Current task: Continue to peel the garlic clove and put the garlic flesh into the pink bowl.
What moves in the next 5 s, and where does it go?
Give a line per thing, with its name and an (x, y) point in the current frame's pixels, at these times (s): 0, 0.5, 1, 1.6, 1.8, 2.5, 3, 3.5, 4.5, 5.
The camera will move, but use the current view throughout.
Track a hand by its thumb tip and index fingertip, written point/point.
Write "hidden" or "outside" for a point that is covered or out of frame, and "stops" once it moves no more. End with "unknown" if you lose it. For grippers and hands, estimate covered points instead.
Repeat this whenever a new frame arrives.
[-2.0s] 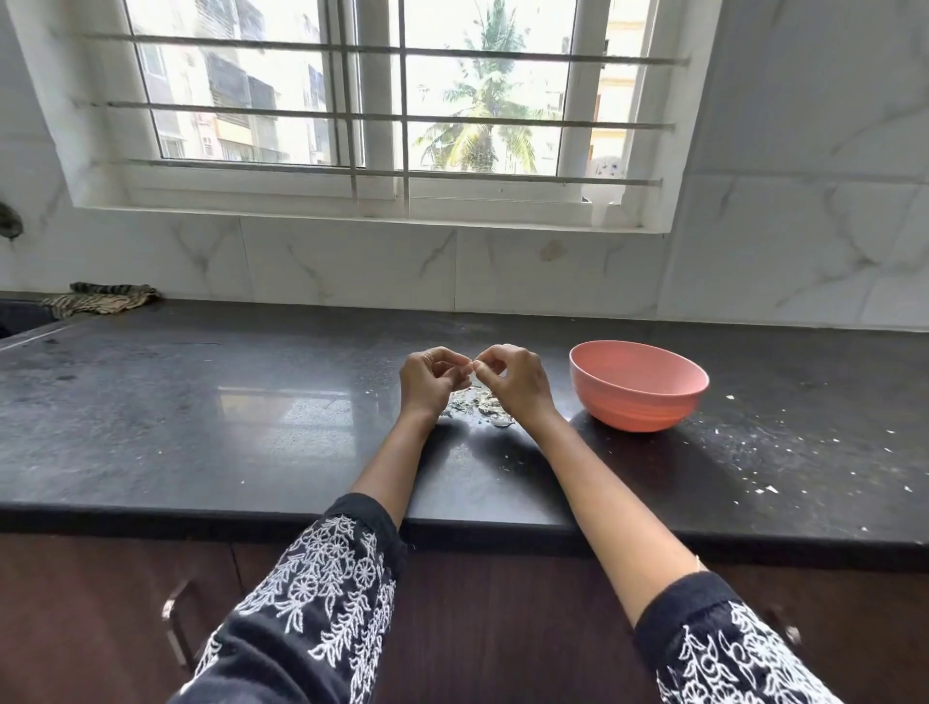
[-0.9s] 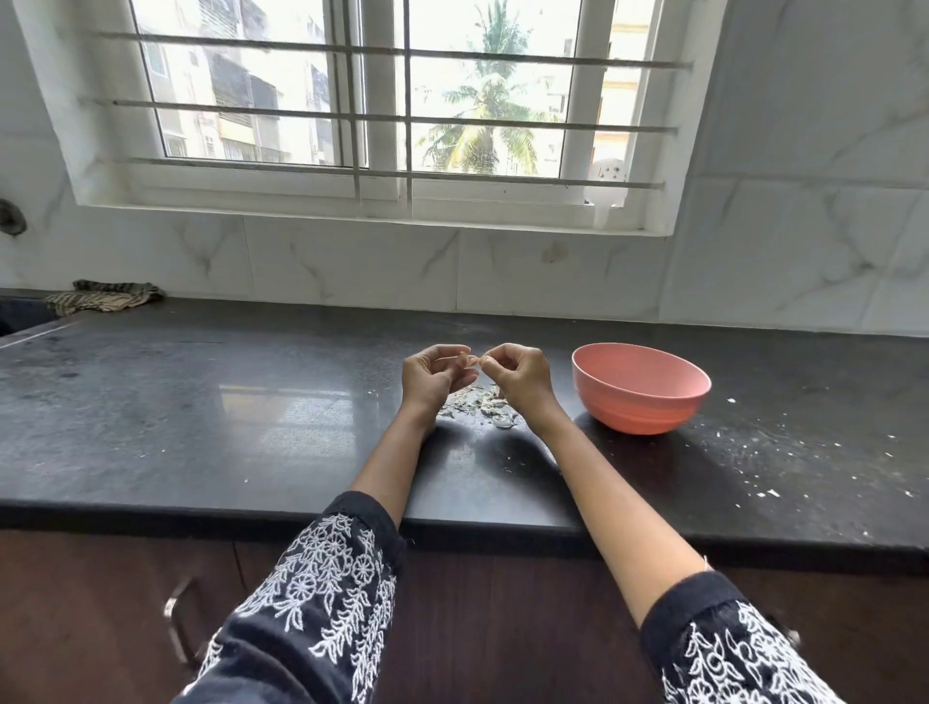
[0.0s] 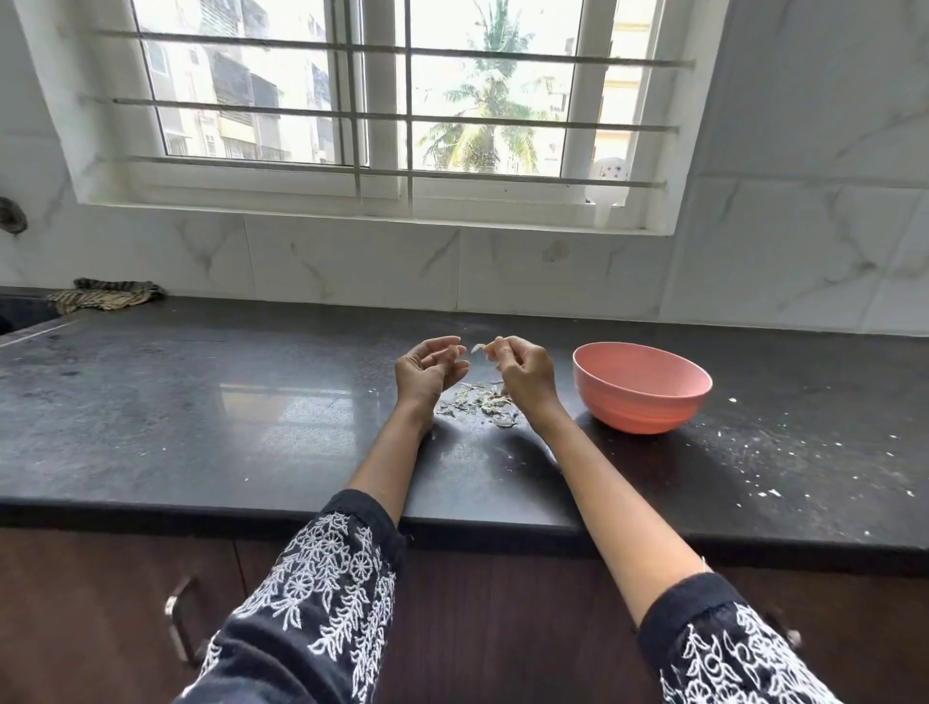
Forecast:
small garlic clove: (460, 353) (461, 351) (466, 357) (471, 360) (476, 360) (476, 365) (471, 356) (472, 362) stops
left hand: (459, 351)/(459, 344) (459, 351)/(461, 344) (466, 356)/(467, 353) (472, 363)/(472, 357) (474, 366)/(474, 358) (473, 370)/(477, 362) (469, 356)/(468, 347) (472, 361)/(470, 357) stops
right hand: (495, 341)/(483, 357) (490, 357)/(494, 352) (463, 359)/(470, 357) (471, 359)/(479, 368) (471, 362)/(479, 369) (477, 366)/(483, 374) (500, 356)/(485, 352) (477, 364)/(481, 372) stops

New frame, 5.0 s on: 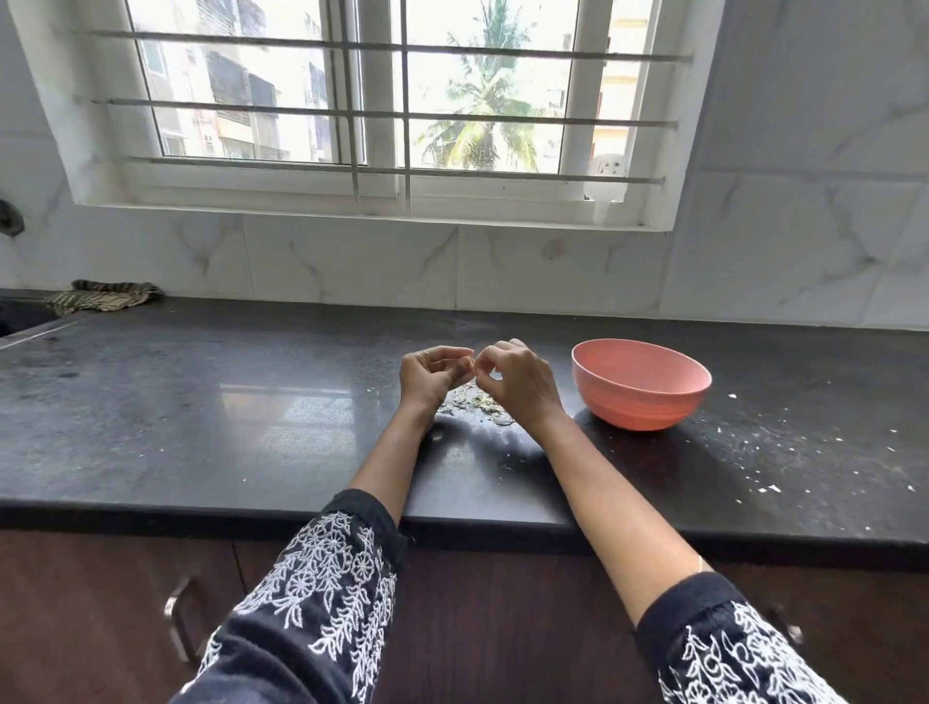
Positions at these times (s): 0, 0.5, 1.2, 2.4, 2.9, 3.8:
small garlic clove: (472, 363) (473, 364) (465, 351) (462, 340) (468, 355) (467, 354)
left hand: (472, 364)/(470, 358) (470, 368)/(472, 360) (463, 349)/(468, 347) (461, 344)/(463, 339) (479, 350)/(475, 359) (473, 355)/(472, 356)
right hand: (478, 367)/(481, 373) (492, 357)/(492, 362) (514, 358)/(493, 357) (487, 334)/(493, 362) (465, 362)/(470, 357) (466, 352)/(471, 355)

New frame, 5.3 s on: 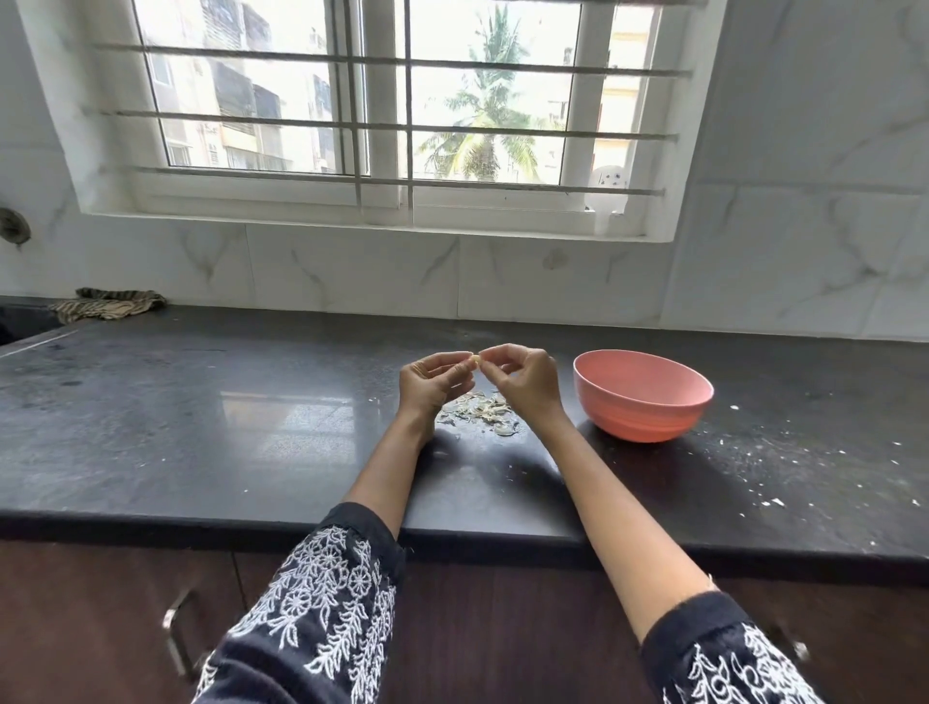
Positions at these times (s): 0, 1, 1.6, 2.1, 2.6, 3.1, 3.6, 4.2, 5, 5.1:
small garlic clove: (475, 359) (478, 366) (478, 366) (484, 371) (484, 362) (466, 355) (603, 339) (648, 384) hidden hidden
left hand: (476, 364)/(473, 359) (475, 368)/(476, 361) (476, 365)/(479, 363) (482, 377)/(479, 372) (480, 371)/(476, 357) (454, 346)/(462, 350) (586, 355)/(586, 372) (584, 383)/(584, 348) (446, 388)/(464, 368) (435, 389)/(442, 371)
right hand: (478, 362)/(478, 358) (480, 371)/(481, 375) (470, 366)/(476, 370) (483, 377)/(476, 375) (493, 341)/(485, 362) (467, 356)/(471, 362) (607, 342)/(597, 336) (674, 386)/(641, 386) (543, 340)/(533, 333) (502, 381)/(500, 362)

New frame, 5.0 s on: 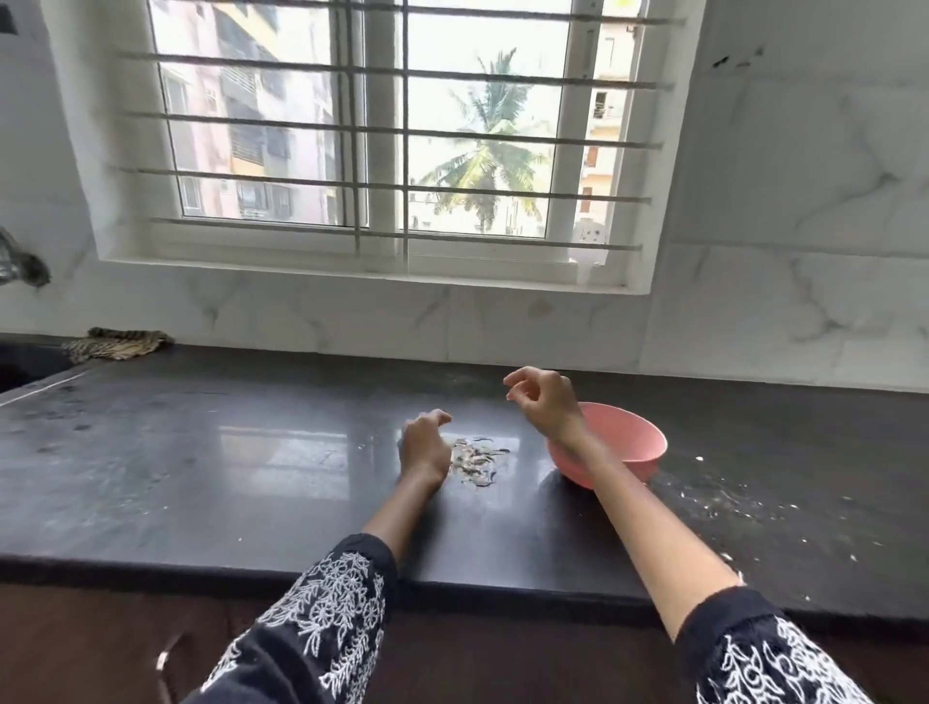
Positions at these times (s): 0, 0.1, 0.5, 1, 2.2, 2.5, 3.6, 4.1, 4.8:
small garlic clove: hidden hidden hidden hidden (463, 410) (459, 407) (463, 409) (464, 406) (442, 399)
left hand: (427, 437)/(445, 417) (418, 437)/(425, 419) (416, 432)/(425, 425) (420, 432)/(427, 425) (463, 414)/(460, 411) (460, 413)/(458, 398) (464, 410)/(462, 410) (463, 406)/(463, 406) (434, 394)/(436, 397)
right hand: (515, 395)/(506, 388) (478, 432)/(477, 413) (474, 444)/(469, 441) (469, 437)/(452, 435) (462, 408)/(468, 413) (461, 409)/(461, 414) (459, 405)/(466, 406) (467, 405)/(466, 407) (467, 406)/(470, 408)

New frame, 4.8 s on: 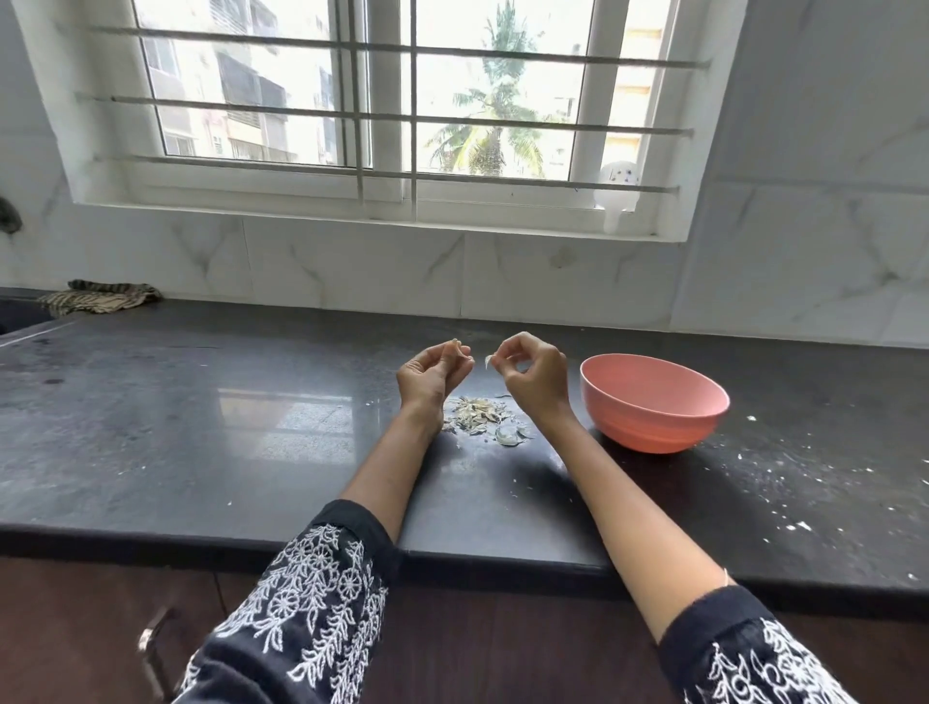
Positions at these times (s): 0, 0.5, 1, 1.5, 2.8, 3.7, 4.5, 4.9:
small garlic clove: (464, 350) (480, 356) (484, 364) (484, 361) (475, 353) (483, 361) (484, 364) (490, 359)
left hand: (455, 345)/(458, 347) (482, 360)/(481, 358) (479, 366)/(483, 365) (480, 367)/(483, 363) (468, 351)/(472, 350) (476, 366)/(483, 363) (467, 371)/(487, 366) (493, 368)/(489, 360)

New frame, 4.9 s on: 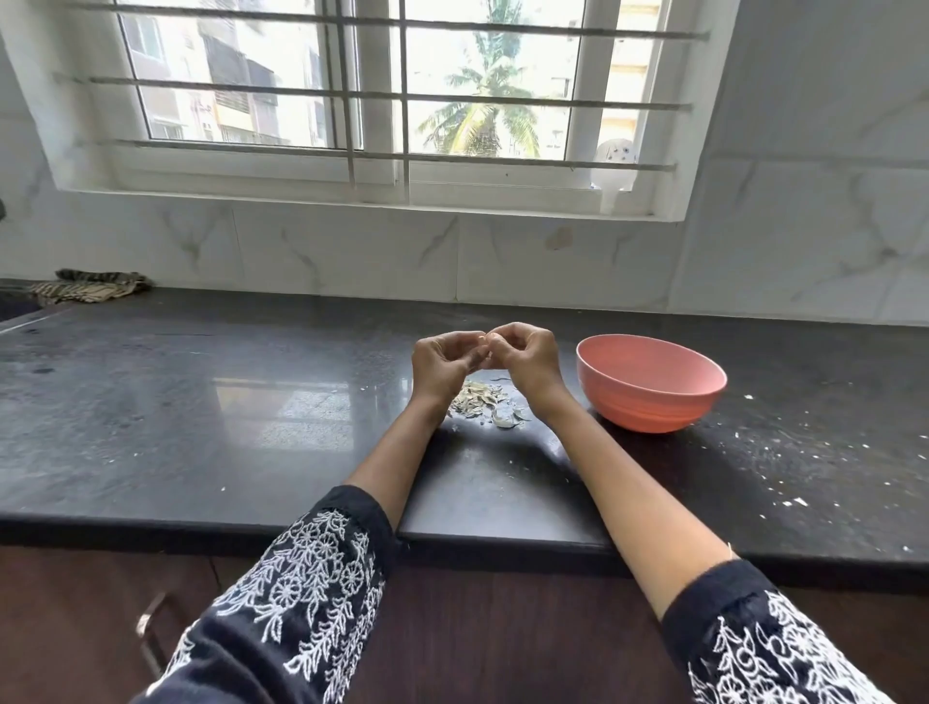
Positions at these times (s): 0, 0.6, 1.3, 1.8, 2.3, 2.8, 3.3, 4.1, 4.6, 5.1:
small garlic clove: (485, 341) (466, 337) (446, 331) (475, 342) (479, 348) (480, 349) (484, 344) (451, 331) (460, 333) (479, 342)
left hand: (488, 350)/(483, 342) (461, 340)/(463, 329) (440, 331)/(444, 322) (471, 347)/(473, 342) (466, 355)/(477, 352) (467, 357)/(480, 354) (483, 356)/(483, 350) (451, 331)/(455, 329) (460, 331)/(463, 328) (479, 344)/(477, 342)

